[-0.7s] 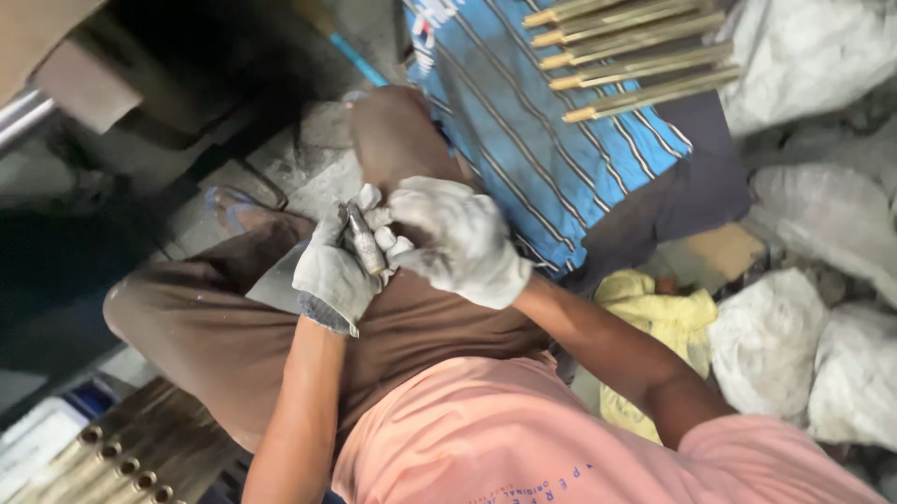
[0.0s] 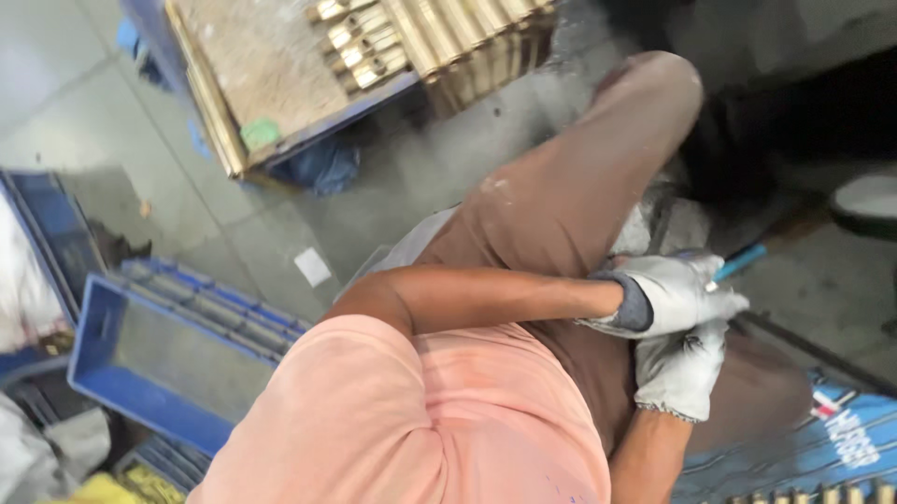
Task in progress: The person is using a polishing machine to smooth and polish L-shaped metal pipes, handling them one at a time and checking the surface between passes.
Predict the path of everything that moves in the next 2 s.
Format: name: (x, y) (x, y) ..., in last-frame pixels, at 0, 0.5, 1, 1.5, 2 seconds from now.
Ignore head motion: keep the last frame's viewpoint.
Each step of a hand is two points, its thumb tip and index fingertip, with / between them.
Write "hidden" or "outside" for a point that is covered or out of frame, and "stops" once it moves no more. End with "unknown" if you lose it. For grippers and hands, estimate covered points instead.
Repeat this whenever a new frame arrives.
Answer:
small cylindrical metal tool: (702, 340) (671, 351) (723, 478) outside outside
left hand: (738, 293)/(714, 265) (402, 69)/(394, 29) (770, 418)/(824, 375) (662, 473)/(695, 452) (643, 465)/(692, 435)
right hand: (721, 305)/(702, 275) (714, 338)/(704, 319) (708, 460)/(704, 466) outside outside

